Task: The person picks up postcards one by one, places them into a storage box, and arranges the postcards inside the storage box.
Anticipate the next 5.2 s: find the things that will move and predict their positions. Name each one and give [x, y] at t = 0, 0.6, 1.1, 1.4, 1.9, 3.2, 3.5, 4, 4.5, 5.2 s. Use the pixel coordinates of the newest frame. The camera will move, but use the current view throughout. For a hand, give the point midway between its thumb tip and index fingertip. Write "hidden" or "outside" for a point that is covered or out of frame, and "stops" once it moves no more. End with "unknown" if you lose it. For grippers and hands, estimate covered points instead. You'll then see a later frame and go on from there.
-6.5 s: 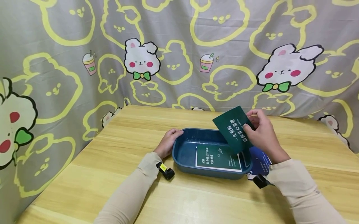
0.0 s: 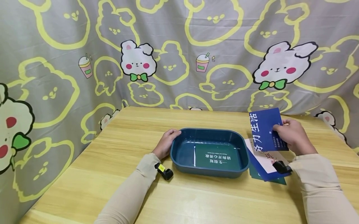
blue postcard with large white characters: [268, 130] [267, 123] [267, 119] [266, 118] [263, 116] [241, 122] [235, 124] [228, 130] [221, 137] [218, 153]
right hand: [277, 126] [277, 121] [276, 117] [276, 115] [274, 114] [252, 115] [245, 116] [236, 122] [225, 130] [215, 144]

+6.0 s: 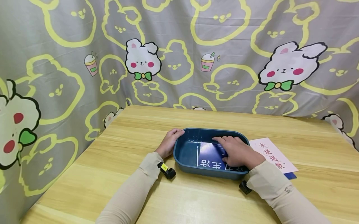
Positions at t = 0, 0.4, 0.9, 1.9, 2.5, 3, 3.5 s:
pink postcard with red characters: [273, 156] [273, 156] [273, 156] [265, 151] [267, 149] hidden hidden
right hand: [218, 149] [222, 139] unknown

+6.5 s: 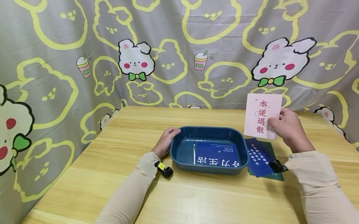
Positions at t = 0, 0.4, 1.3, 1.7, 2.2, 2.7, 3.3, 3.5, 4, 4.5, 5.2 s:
pink postcard with red characters: hidden hidden [249, 117] [244, 119] [236, 122] [229, 128] [222, 132] [219, 135] [217, 148] [217, 152] [217, 155]

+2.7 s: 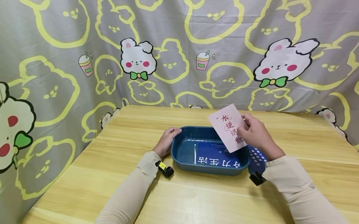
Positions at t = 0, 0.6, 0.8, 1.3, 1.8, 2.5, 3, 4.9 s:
pink postcard with red characters: [230, 128] [223, 133] [220, 136] [218, 148] [218, 152] [219, 155] stops
blue postcard with small white text: [257, 159] [257, 159] [257, 159] [257, 159] [257, 159] [257, 159] [257, 159] [269, 130]
right hand: [239, 122] [232, 124] [228, 127] [219, 137] [216, 144] [219, 140] [258, 145] [279, 125]

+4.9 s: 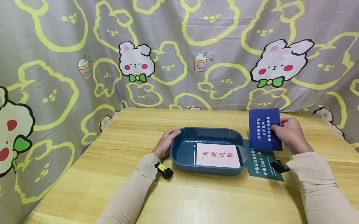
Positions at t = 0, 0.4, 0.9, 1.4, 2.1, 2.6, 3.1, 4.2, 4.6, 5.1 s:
blue postcard with small white text: [265, 129] [265, 126] [265, 123] [265, 119] [263, 117] [257, 117] [252, 117] [237, 122] [231, 124] [224, 129]
right hand: [276, 124] [276, 122] [277, 119] [278, 115] [278, 112] [272, 111] [268, 112] [253, 115] [246, 117] [235, 120]

